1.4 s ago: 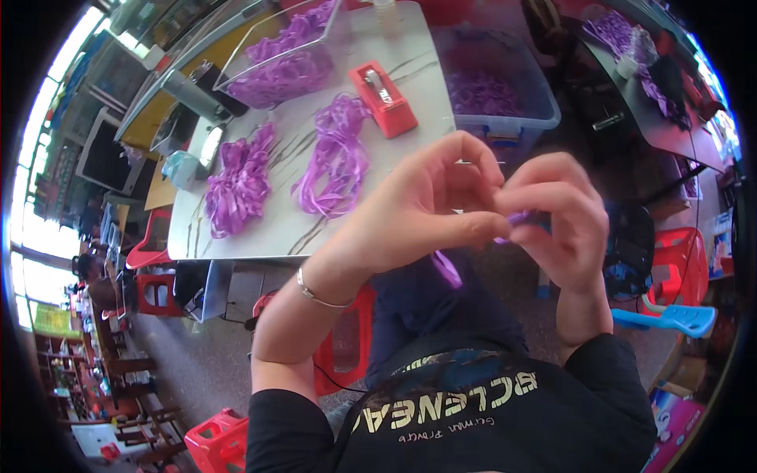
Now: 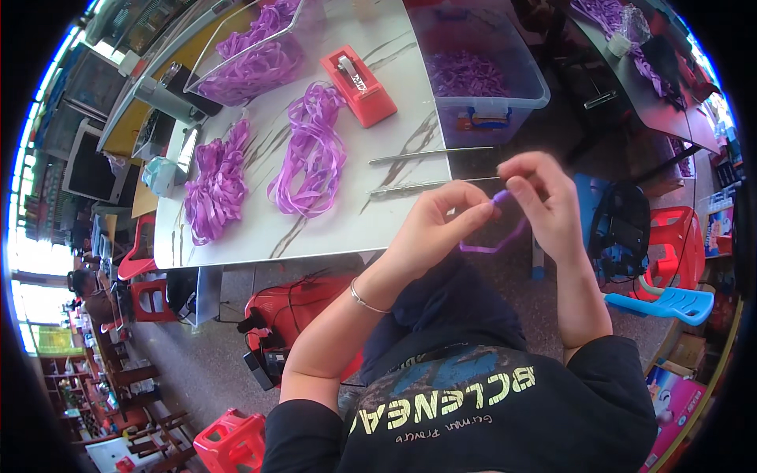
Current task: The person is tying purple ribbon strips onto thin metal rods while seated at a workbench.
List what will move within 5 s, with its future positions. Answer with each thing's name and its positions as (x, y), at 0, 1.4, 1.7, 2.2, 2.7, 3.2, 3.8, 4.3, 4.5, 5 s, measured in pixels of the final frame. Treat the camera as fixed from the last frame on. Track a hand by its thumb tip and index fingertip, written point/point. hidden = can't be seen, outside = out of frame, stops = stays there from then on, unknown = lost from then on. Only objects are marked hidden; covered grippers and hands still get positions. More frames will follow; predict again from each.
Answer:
purple ribbon loop: (509, 231) (453, 212) (458, 223) (503, 220) (485, 225) (507, 187) (470, 166) (470, 164) (466, 165) (478, 203)
left hand: (489, 212)/(492, 219) (407, 119)/(416, 125) (404, 118)/(414, 123) (451, 215)/(448, 224) (476, 227)/(477, 228) (451, 134)/(453, 131) (465, 142)/(462, 140) (467, 143)/(459, 142) stops
right hand: (510, 183)/(509, 181) (486, 313)/(482, 308) (488, 326)/(483, 320) (561, 220)/(562, 209) (502, 220)/(495, 233) (512, 167)/(504, 173) (480, 169)/(473, 171) (474, 170)/(468, 173) (473, 172)/(468, 172) (485, 253)/(480, 252)

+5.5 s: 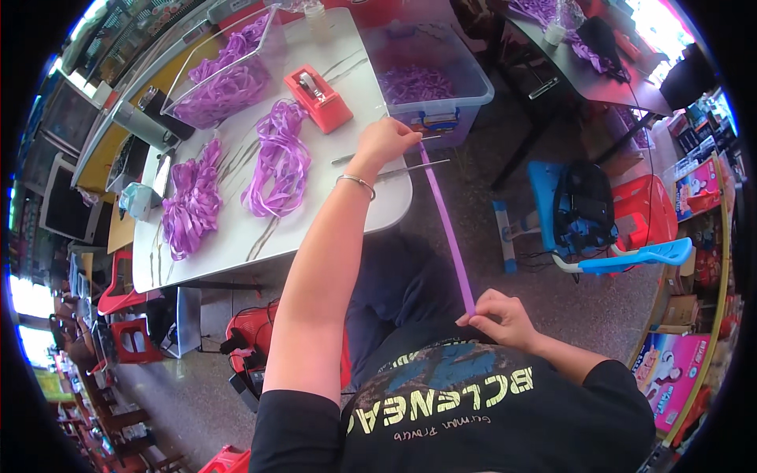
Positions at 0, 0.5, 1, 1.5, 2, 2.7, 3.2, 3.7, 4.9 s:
purple ribbon loop: (447, 227) (440, 229) (442, 108) (418, 132) (433, 187) (428, 147) (429, 161) stops
left hand: (420, 139)/(413, 139) (414, 140)/(408, 142) (416, 143)/(414, 145) (408, 150)/(412, 149) (407, 148)/(417, 145) (409, 144)/(414, 143) (422, 144)/(416, 145) (418, 146)/(416, 142) (419, 182)/(427, 176)
right hand: (469, 325)/(463, 320) (461, 328)/(452, 324) (459, 64)/(437, 60) (398, 82)/(390, 92) (447, 233)/(438, 241) (424, 113)/(416, 123) (435, 179)/(433, 183) (431, 178)/(428, 179) (435, 153)/(440, 167)

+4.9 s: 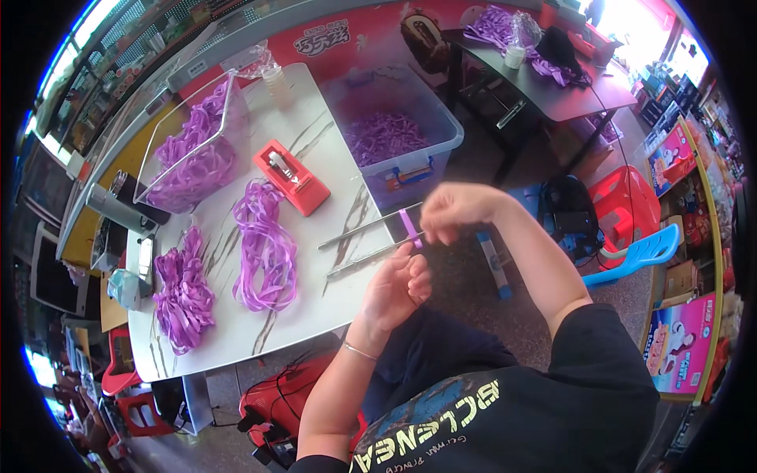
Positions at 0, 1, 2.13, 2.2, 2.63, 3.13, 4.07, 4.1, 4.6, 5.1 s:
right hand: (417, 224)/(423, 235) (299, 174)/(303, 177) (392, 216)/(401, 214) (401, 219)/(409, 217) (410, 223)/(422, 212) (422, 209)/(419, 218) (408, 223)/(399, 231) (409, 223)/(400, 231) (415, 216)/(413, 232) (408, 228)/(400, 236)

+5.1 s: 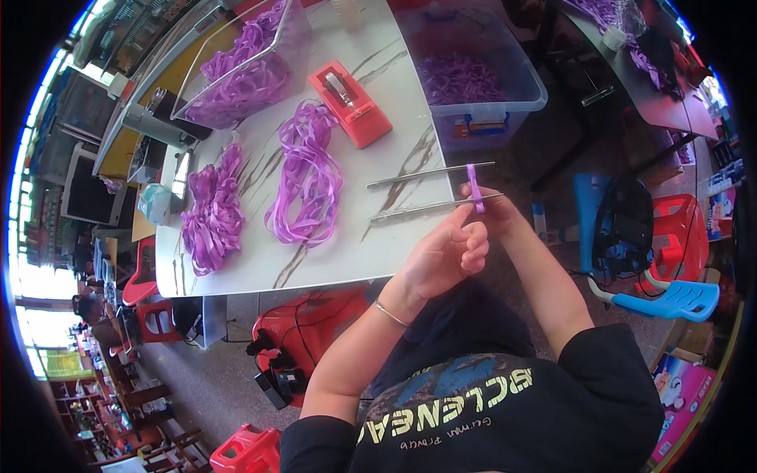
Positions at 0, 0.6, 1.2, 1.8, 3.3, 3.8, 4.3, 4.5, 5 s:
purple ribbon loop: (475, 188) (474, 187) (473, 187) (475, 188) (498, 71) hidden hidden hidden hidden
left hand: (468, 231)/(482, 204) (470, 232)/(482, 204) (469, 232)/(483, 201) (469, 231)/(482, 205) (625, 466)/(651, 464) (627, 396)/(669, 365) outside/(655, 427) outside/(651, 460) outside
right hand: (471, 184)/(460, 190) (490, 178)/(484, 187) (482, 178)/(487, 181) (462, 191)/(452, 191) (493, 75)/(489, 71) (456, 97)/(459, 90) (476, 79)/(472, 77) (481, 107)/(474, 108) (428, 254)/(432, 252)

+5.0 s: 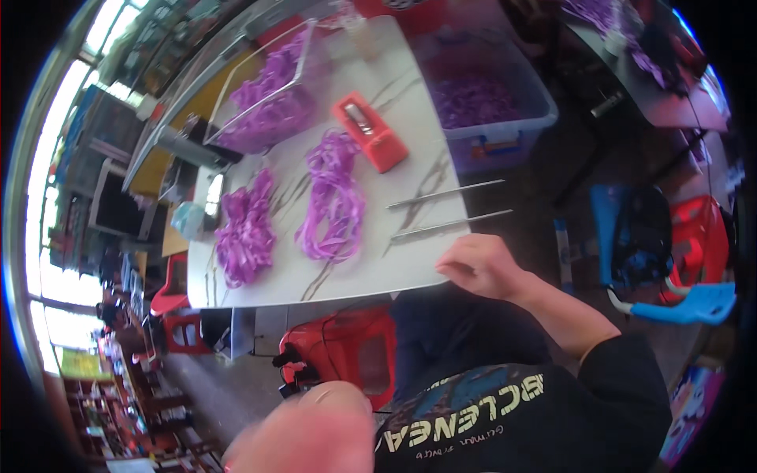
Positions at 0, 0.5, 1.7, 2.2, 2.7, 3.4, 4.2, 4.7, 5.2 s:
purple ribbon loop: hidden hidden hidden hidden (364, 195) (360, 183) (305, 95) (253, 105) (253, 79)
left hand: outside outside (304, 397)/(281, 387) (363, 226)/(354, 219) (367, 217)/(356, 214) (366, 206)/(359, 203) (283, 65)/(278, 59) (204, 31)/(204, 25) (176, 7)/outside
right hand: (444, 269)/(447, 266) (421, 274)/(428, 271) (419, 275)/(424, 274) (425, 273)/(430, 269) unknown

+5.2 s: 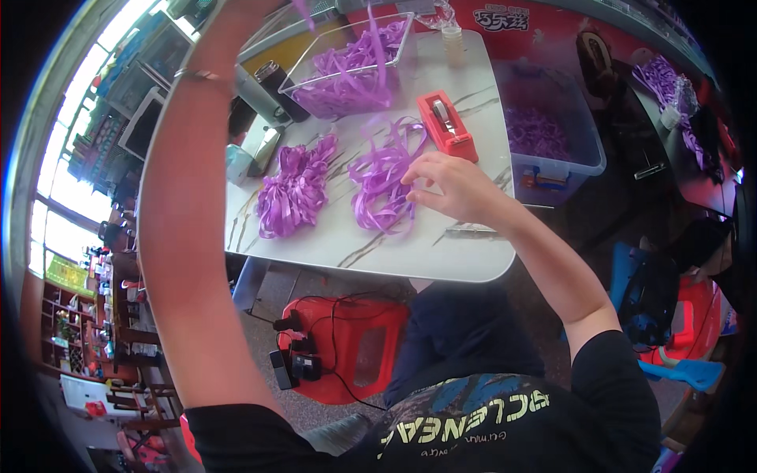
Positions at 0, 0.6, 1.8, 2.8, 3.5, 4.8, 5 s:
purple ribbon loop: (374, 41) (340, 116) (428, 255) (437, 257) (443, 245) (542, 264) (541, 272)
left hand: outside (304, 110)/(311, 86) (440, 266)/(442, 251) (435, 262)/(439, 249) (437, 246)/(445, 234) (508, 276)/(512, 268) (515, 289)/(518, 282)
right hand: (415, 196)/(415, 184) (528, 224)/(514, 219) (523, 187)/(519, 190) (518, 176)/(520, 179) (558, 169)/(549, 160) (569, 237)/(564, 249) (560, 239)/(556, 253)

